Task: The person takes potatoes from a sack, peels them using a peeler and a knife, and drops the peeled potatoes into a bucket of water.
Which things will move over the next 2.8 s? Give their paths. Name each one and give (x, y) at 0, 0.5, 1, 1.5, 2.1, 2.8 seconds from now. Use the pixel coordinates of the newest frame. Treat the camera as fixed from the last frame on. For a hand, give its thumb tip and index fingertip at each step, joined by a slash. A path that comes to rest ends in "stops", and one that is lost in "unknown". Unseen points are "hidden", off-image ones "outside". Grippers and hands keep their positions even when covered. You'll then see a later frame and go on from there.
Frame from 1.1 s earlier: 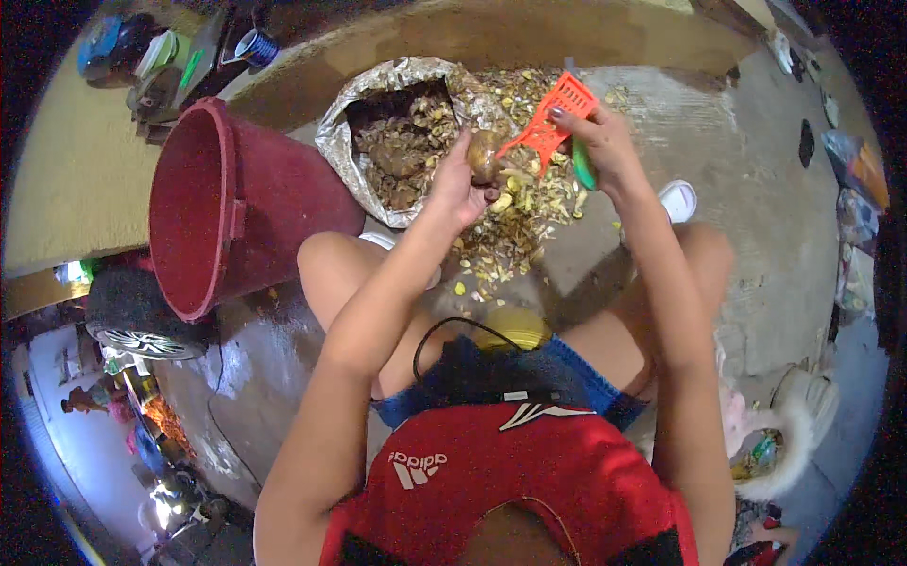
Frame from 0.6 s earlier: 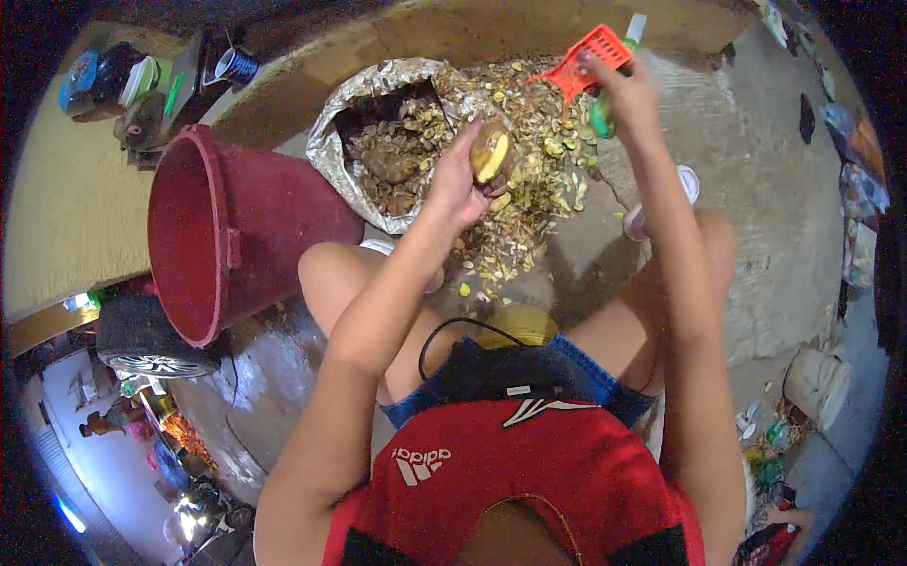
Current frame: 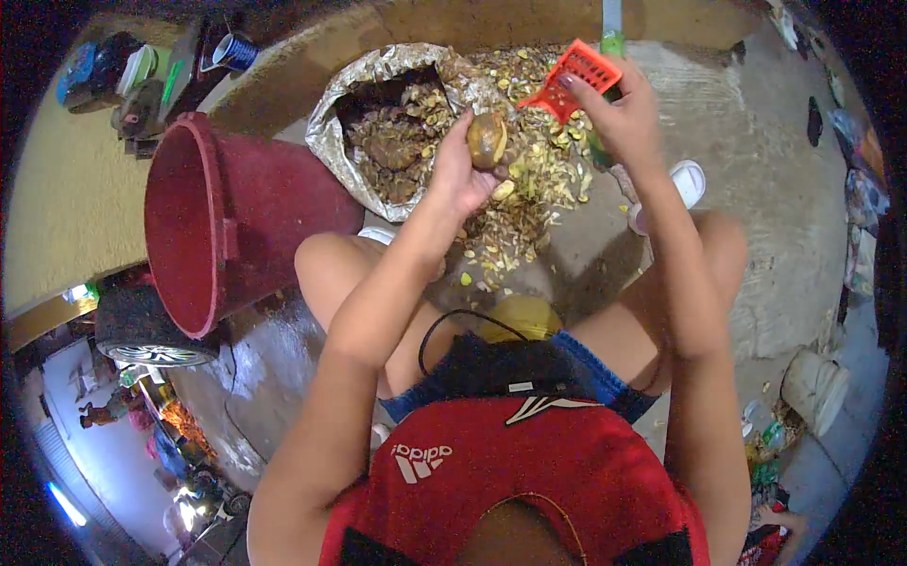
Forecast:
brown potato: (488, 140) (497, 140) (488, 144) (492, 144) (492, 146) (499, 155)
orange plastic peeler: (570, 83) (535, 110) (534, 105) (527, 104) (531, 109) (590, 70)
green-handled knife: (607, 102) (576, 138) (573, 136) (569, 134) (574, 142) (614, 110)
right hand: (569, 83)/(585, 62) (541, 96)/(547, 89) (540, 92)/(539, 85) (532, 95)/(538, 82) (536, 96)/(541, 87) (581, 66)/(588, 64)

